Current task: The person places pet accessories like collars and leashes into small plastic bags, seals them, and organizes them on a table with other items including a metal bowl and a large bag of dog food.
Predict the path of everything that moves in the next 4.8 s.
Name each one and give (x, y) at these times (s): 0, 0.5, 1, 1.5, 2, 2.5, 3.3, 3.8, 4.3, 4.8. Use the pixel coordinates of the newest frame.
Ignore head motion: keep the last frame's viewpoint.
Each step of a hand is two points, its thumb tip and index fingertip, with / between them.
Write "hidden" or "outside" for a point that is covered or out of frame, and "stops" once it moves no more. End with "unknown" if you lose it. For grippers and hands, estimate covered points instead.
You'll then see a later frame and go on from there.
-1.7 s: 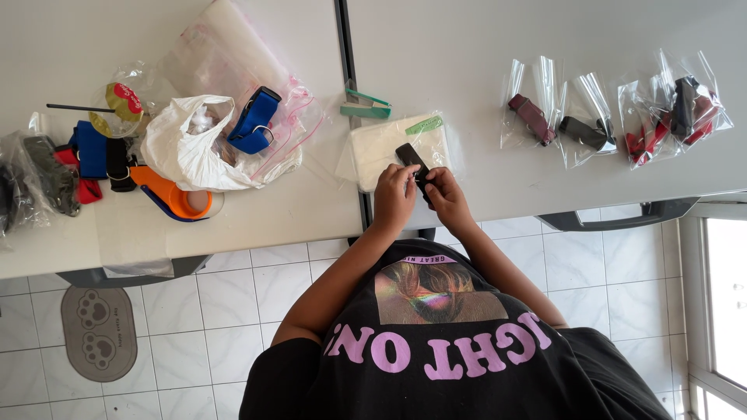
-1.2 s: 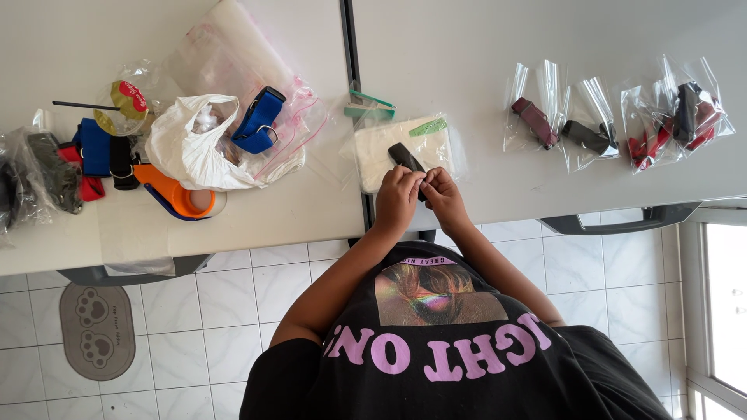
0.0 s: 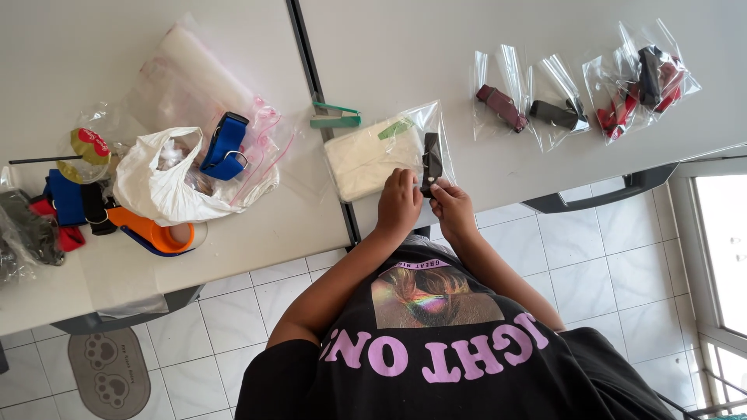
black collar: (432, 161) (437, 155) (432, 147) (419, 147) (421, 148) (432, 153) (412, 150) (411, 155) (405, 199) (396, 212)
small clear plastic bag: (427, 142) (431, 143) (428, 143) (419, 141) (418, 142) (428, 144) (413, 144) (405, 147) (405, 205) (396, 218)
left hand: (417, 188)/(413, 181) (421, 191)/(421, 184) (429, 195)/(429, 184) (419, 191)/(421, 175) (421, 194)/(422, 179) (425, 202)/(424, 192) (415, 199)/(416, 172) (429, 210)/(429, 189) (390, 195)/(393, 179) (378, 206)/(390, 194)
right hand: (434, 186)/(433, 186) (440, 179)/(438, 179) (438, 182)/(435, 172) (431, 188)/(421, 174) (425, 175)/(427, 168) (429, 173)/(427, 172) (432, 178)/(422, 158) (432, 170)/(421, 155) (432, 207)/(421, 193) (423, 214)/(410, 207)

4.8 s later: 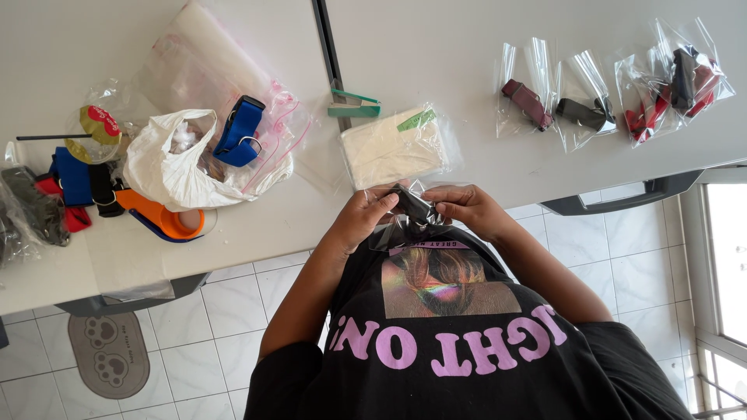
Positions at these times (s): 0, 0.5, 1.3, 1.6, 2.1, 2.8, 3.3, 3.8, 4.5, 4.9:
black collar: (411, 204) (412, 193) (404, 195) (412, 189) (420, 178) (415, 167) (427, 157) (445, 153) (455, 151) (453, 152)
small clear plastic bag: (411, 210) (414, 196) (410, 197) (415, 193) (432, 176) (444, 150) (446, 129) (455, 128) stops
left hand: (395, 197)/(406, 185) (403, 184)/(411, 163) (400, 189)/(405, 159) (411, 183)/(417, 150) (402, 174)/(411, 171) (402, 167)/(402, 136) (406, 175)/(400, 133) (418, 146)/(421, 117) (413, 135)/(426, 113) (429, 141)/(432, 111)
right hand: (438, 208)/(425, 199) (430, 203)/(420, 191) (436, 200)/(420, 181) (444, 198)/(431, 186) (464, 173)/(454, 178) (506, 132)/(524, 110) (482, 145)/(465, 126) (485, 134)/(484, 132) (508, 120)/(502, 119) (483, 127)/(477, 126)

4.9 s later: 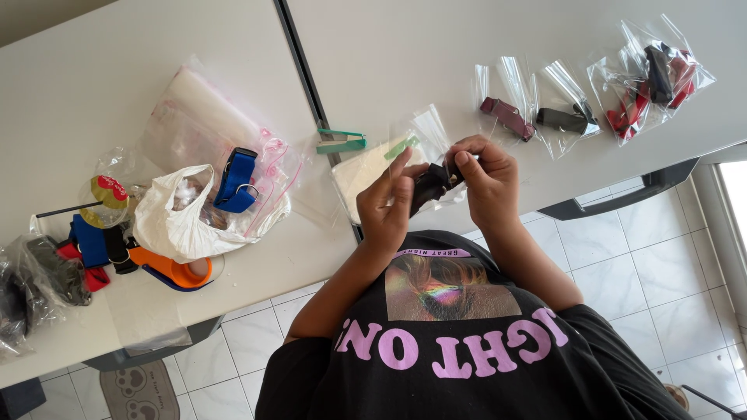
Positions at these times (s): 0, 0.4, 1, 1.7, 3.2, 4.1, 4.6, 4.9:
black collar: (434, 183) (443, 192) (443, 187) (418, 180) (447, 183) (468, 169) (430, 192) (429, 199)
small clear plastic bag: (432, 157) (440, 174) (435, 177) (412, 172) (439, 174) (465, 154) (433, 175) (429, 177)
left hand: (407, 177)/(407, 148) (436, 195)/(432, 188) (434, 180)/(417, 135) (397, 166)/(389, 162) (434, 174)/(433, 159) (434, 152)/(444, 145) (384, 179)/(388, 167) (379, 175)/(386, 163)
right hand: (460, 155)/(455, 155) (463, 158)/(461, 167) (474, 156)/(453, 170) (434, 144)/(416, 155) (444, 138)/(439, 157) (499, 126)/(481, 121) (457, 188)/(466, 196) (449, 209)/(456, 210)

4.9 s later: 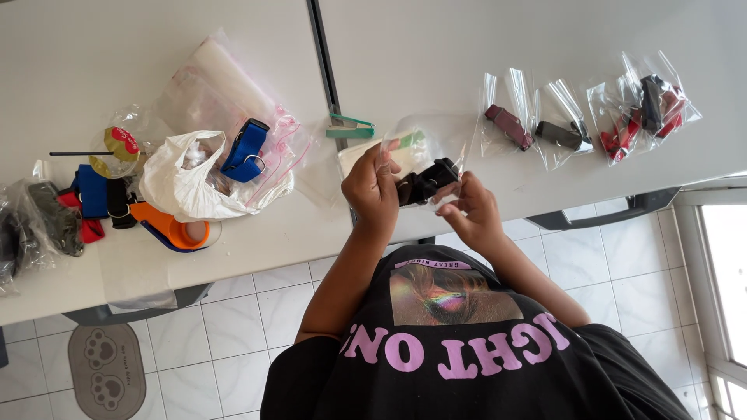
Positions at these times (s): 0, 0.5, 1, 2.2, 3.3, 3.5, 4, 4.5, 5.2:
black collar: (427, 182) (431, 193) (435, 194) (422, 184) (435, 205) (427, 209) (435, 208) (444, 219) (550, 163)
small clear plastic bag: (430, 161) (435, 176) (440, 170) (429, 166) (438, 190) (427, 195) (441, 193) (455, 208) (557, 151)
left hand: (385, 152)/(392, 142) (389, 170)/(396, 152) (397, 168)/(399, 157) (401, 180)/(394, 182) (419, 208)/(415, 204) (405, 205)/(405, 204) (417, 206)/(414, 204) (434, 203)/(438, 187) (529, 136)/(533, 124)
right hand: (444, 195)/(450, 198) (436, 218)/(436, 179) (428, 209)/(425, 188) (455, 197)/(451, 189) (462, 196)/(456, 189) (458, 205)/(454, 194) (473, 200)/(467, 197) (473, 205)/(464, 194) (589, 121)/(569, 125)

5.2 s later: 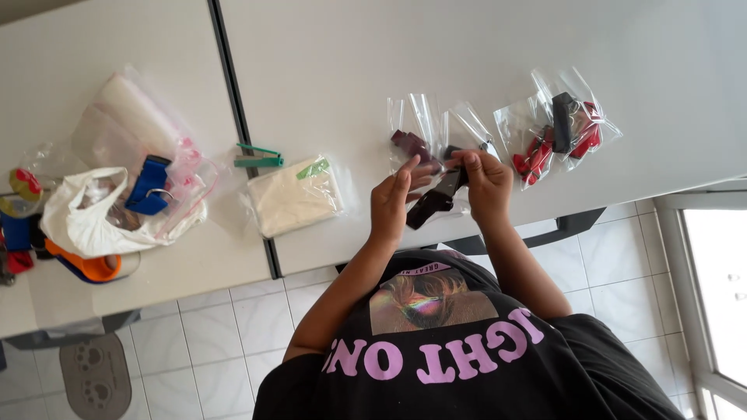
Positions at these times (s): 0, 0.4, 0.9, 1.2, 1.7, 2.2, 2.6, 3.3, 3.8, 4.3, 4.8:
black collar: (437, 196) (478, 163) (485, 148) stops
small clear plastic bag: (441, 184) (476, 148) (478, 134) stops
blue collar with metal ring: (149, 186) (149, 186) (149, 186) (149, 186) (149, 186) (149, 186) (149, 186) (166, 175) (215, 208) (277, 210) (290, 218)
left hand: (404, 172)/(418, 157) (469, 181)/(443, 142) (388, 194)/(387, 180) (265, 214)/(234, 198) (259, 212)/(257, 212) (228, 229)/(240, 230) (269, 223)/(240, 209) (175, 198)/(140, 174) (221, 253)/(190, 226) (265, 265)/(248, 242) (289, 274)/(277, 275)
right hand: (470, 154)/(456, 156) (508, 117)/(497, 122) (518, 92)/(515, 78) (433, 137)/(428, 122) (316, 208)/(305, 202) (293, 217)/(293, 207) (301, 202)/(300, 173) (310, 181)/(302, 150) (222, 205)/(214, 190) (295, 197)/(279, 190) (296, 218)/(294, 175)

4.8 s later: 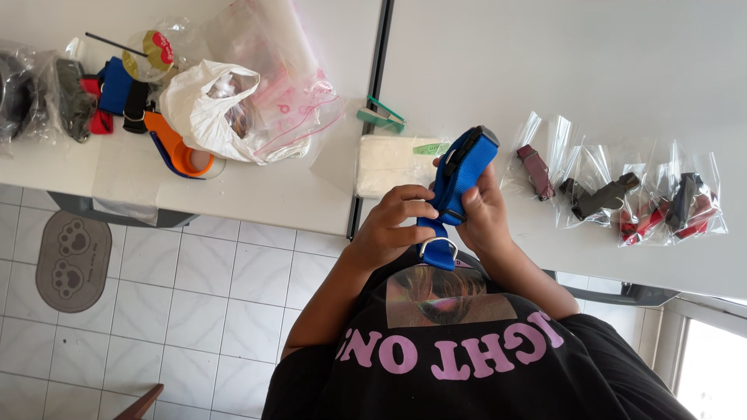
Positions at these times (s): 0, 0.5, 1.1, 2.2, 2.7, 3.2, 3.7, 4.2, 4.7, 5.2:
blue collar with metal ring: (458, 187) (443, 169) (416, 149) (439, 188) (443, 186) (439, 193) (433, 192) (450, 186) (520, 174) (573, 195)
small clear plastic bag: hidden hidden hidden hidden hidden (352, 158) (367, 141) (396, 141) (449, 181) (517, 205)
left hand: (434, 240)/(428, 237) (421, 231)/(416, 229) (415, 185)/(412, 171) (433, 199)/(410, 156) (408, 166)/(399, 139) (370, 137)/(351, 119) (368, 139)/(366, 129) (372, 130)/(372, 120) (446, 173)/(454, 174) (530, 192)/(530, 189)
right hand: (474, 189)/(468, 146) (441, 192)/(443, 150) (412, 187)/(411, 151) (440, 192)/(435, 178) (442, 193)/(442, 166) (438, 197)/(437, 177) (432, 196)/(434, 176) (448, 191)/(458, 170) (508, 186)/(531, 153) (557, 204)/(578, 175)

